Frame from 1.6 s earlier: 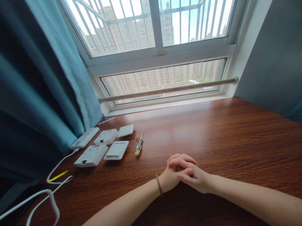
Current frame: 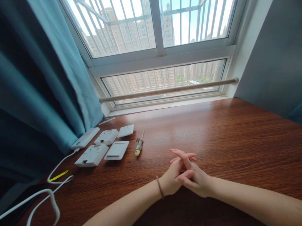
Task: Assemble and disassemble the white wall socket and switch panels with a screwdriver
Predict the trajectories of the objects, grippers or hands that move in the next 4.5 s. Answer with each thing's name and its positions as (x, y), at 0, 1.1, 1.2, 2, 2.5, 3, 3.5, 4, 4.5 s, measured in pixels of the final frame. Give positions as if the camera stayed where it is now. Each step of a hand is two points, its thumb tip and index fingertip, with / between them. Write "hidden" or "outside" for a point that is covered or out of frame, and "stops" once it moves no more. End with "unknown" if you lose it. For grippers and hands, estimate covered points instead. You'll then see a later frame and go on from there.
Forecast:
yellow and grey screwdriver: (140, 146) (141, 142) (141, 142) (178, 154) (182, 145) (209, 132) (215, 134) stops
left hand: (193, 173)/(195, 158) (144, 145)/(141, 145) (144, 146)/(142, 145) (181, 151)/(180, 154) (185, 160)/(185, 148) (187, 162)/(189, 162) (187, 165)/(189, 165) (187, 166)/(190, 167) (187, 167)/(191, 168)
right hand: (178, 179)/(173, 154) (180, 153)/(178, 156) (180, 153)/(177, 156) (180, 152)/(178, 157) (182, 149)/(181, 150) (208, 134)/(210, 137) (214, 136)/(217, 138) stops

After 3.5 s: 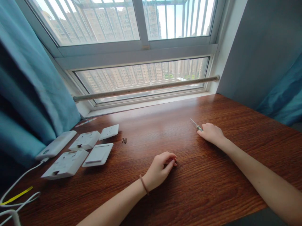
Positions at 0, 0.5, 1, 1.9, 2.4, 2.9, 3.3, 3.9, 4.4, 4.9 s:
white rocker switch panel: (98, 154) (98, 154) (98, 154) (98, 154) (98, 154) (98, 154) (98, 154) (98, 154) (99, 156) (109, 151)
white square switch cover frame: (98, 154) (98, 154) (98, 154) (98, 154) (98, 154) (98, 154) (98, 154) (98, 154) (99, 156) (109, 151)
left hand: (175, 162)/(178, 161) (175, 162)/(178, 162) (175, 163)/(179, 164) (174, 164)/(179, 165) (174, 164)/(179, 165) (174, 165)/(179, 166) (175, 164)/(180, 165) (92, 144)/(95, 140) (90, 150)/(90, 148) (99, 149)/(99, 144)
right hand: (200, 130)/(203, 132) (201, 131)/(203, 132) (201, 131)/(204, 131) (198, 132)/(203, 131) (196, 133)/(203, 131) (195, 133)/(203, 131) (190, 132)/(191, 127) (122, 165)/(125, 157) (102, 171)/(101, 156) (111, 161)/(108, 155)

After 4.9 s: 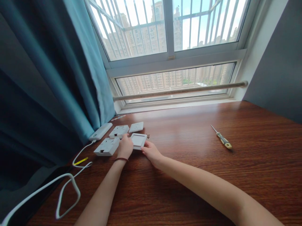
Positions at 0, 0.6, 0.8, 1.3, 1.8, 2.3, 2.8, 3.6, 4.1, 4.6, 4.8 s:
yellow and grey screwdriver: (223, 139) (223, 139) (223, 139) (223, 139) (223, 139) (223, 139) (223, 139) (215, 136) stops
white rocker switch panel: (138, 141) (178, 146) (187, 144) stops
white square switch cover frame: (138, 141) (178, 146) (187, 144) stops
left hand: (130, 138)/(130, 135) (172, 145)/(170, 140) (181, 143)/(179, 139) (182, 145)/(181, 140) (181, 145)/(182, 141) (180, 144)/(181, 141) (181, 141)/(177, 133) (190, 160)/(184, 135) stops
right hand: (140, 148)/(138, 143) (186, 149)/(186, 145) (195, 147)/(195, 143) (196, 148)/(196, 144) (196, 148)/(195, 145) (195, 145)/(195, 145) (213, 137)/(217, 135) (220, 137)/(211, 136) stops

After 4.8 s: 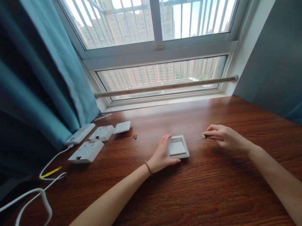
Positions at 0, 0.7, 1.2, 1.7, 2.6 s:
white square switch cover frame: (178, 146) (176, 144) (177, 144) (178, 146) (206, 119)
left hand: (180, 162)/(174, 136) (179, 158)/(172, 135) (179, 158)/(172, 135) (180, 160)/(173, 136) (179, 155)/(174, 138)
right hand: (212, 137)/(202, 136) (206, 135)/(206, 135) (204, 138)/(205, 139) (198, 144)/(194, 139) (213, 126)/(209, 125)

